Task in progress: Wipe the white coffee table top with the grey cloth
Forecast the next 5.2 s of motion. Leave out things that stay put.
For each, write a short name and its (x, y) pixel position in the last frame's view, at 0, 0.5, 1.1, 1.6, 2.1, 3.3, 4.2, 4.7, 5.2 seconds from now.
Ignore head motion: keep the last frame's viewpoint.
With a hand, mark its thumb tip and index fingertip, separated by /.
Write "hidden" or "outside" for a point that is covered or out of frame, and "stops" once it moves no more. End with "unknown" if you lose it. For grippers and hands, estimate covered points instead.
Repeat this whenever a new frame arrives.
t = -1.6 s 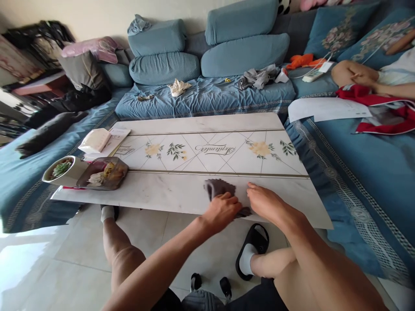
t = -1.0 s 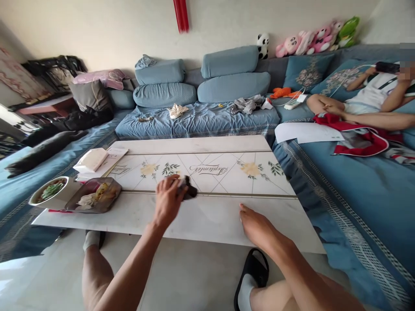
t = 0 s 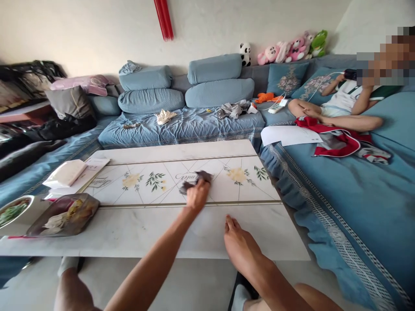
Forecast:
grey cloth: (196, 181) (213, 191) (204, 180) (206, 184) (206, 188) (198, 172) (192, 154) (209, 171) (184, 194)
left hand: (206, 190)/(208, 192) (215, 198)/(216, 200) (210, 195)/(218, 191) (211, 199)/(219, 194) (208, 201)/(219, 196) (198, 185)/(208, 182) (196, 163)/(202, 160) (212, 186)/(220, 181) (185, 212)/(195, 203)
right hand: (237, 241)/(223, 224) (236, 239)/(224, 225) (236, 240)/(224, 225) (235, 242)/(224, 226) (234, 241)/(224, 226) (235, 241)/(224, 227) (230, 242)/(223, 234) (231, 236)/(224, 227) (230, 232)/(224, 233)

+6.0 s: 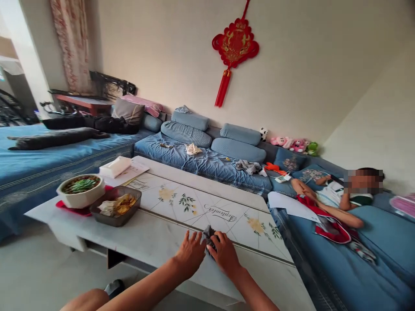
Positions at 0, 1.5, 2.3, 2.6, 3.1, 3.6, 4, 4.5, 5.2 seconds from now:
grey cloth: (209, 237) (213, 205) (248, 206) (230, 204) (248, 204) (238, 196) (206, 196) (205, 195) (221, 207)
left hand: (205, 257)/(208, 243) (206, 275)/(216, 245) (206, 277)/(216, 245) (206, 278)/(216, 245) (199, 208)/(199, 201) stops
right hand: (212, 245)/(211, 240) (213, 208)/(216, 205) (244, 211)/(245, 209) (231, 209)/(232, 207) (243, 206)/(245, 208) (235, 198)/(235, 199) (208, 200)/(210, 199) (207, 201)/(208, 199) (222, 214)/(222, 210)

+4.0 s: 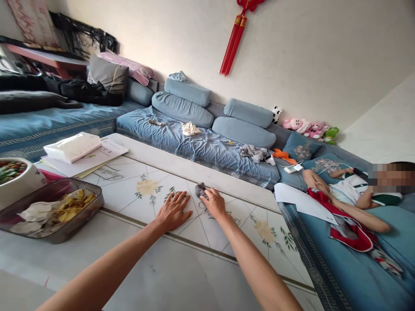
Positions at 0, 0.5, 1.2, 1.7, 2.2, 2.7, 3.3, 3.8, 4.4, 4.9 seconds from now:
grey cloth: (201, 190) (200, 189) (220, 206) (237, 184) (217, 173) (201, 167) (263, 189) (229, 177) (263, 192) (250, 203)
right hand: (204, 195)/(206, 194) (202, 197)/(203, 194) (222, 217)/(222, 209) (226, 177)/(225, 175) (210, 171)/(209, 169) (196, 165)/(196, 163) (254, 184)/(253, 183) (226, 179)/(225, 176) (256, 190)/(255, 188) unknown

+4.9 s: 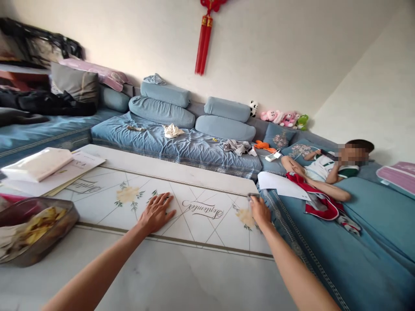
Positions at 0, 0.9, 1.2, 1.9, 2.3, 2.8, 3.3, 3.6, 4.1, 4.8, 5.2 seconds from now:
grey cloth: (231, 194) (199, 226) (234, 232) (261, 236) (265, 243) (264, 238) (263, 232) (273, 252) (266, 249) (238, 228) (237, 228)

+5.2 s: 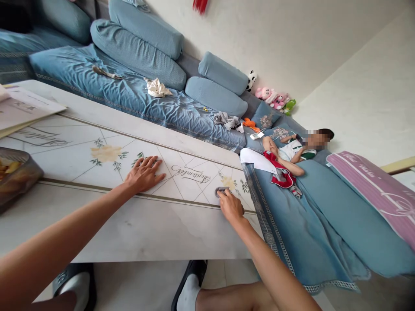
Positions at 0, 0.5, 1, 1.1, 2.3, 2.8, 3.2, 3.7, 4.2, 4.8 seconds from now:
grey cloth: (222, 192) (224, 199) (228, 206) (229, 204) (218, 203) (216, 208) (211, 199) (207, 200) (208, 196) (198, 179)
right hand: (223, 202)/(219, 196) (225, 207)/(219, 201) (229, 211)/(223, 204) (229, 209)/(223, 203) (220, 208)/(214, 201) (218, 214)/(211, 205) (212, 206)/(206, 198) (208, 203)/(202, 195) (211, 202)/(203, 194) (201, 190)/(195, 185)

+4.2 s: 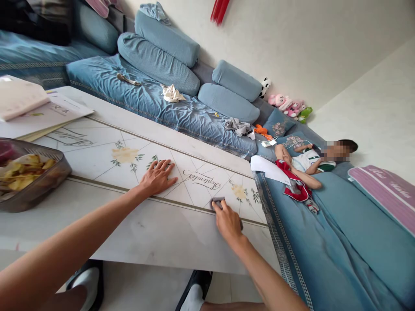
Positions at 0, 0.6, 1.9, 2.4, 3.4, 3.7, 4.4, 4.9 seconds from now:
grey cloth: (217, 203) (208, 184) (228, 180) (207, 216) (250, 208) (253, 222) (255, 229) (256, 230)
left hand: (176, 177)/(174, 164) (176, 177)/(174, 164) (173, 173)/(174, 165) (171, 170)/(174, 165) (257, 220)/(254, 216) (264, 246)/(264, 244) (267, 249)/(272, 248) (266, 243)/(274, 248)
right hand: (220, 209)/(212, 200) (210, 196)/(204, 190) (223, 185)/(223, 182) (207, 225)/(201, 217) (268, 236)/(264, 232) (272, 242)/(273, 243) (278, 247)/(275, 248) (280, 248)/(275, 248)

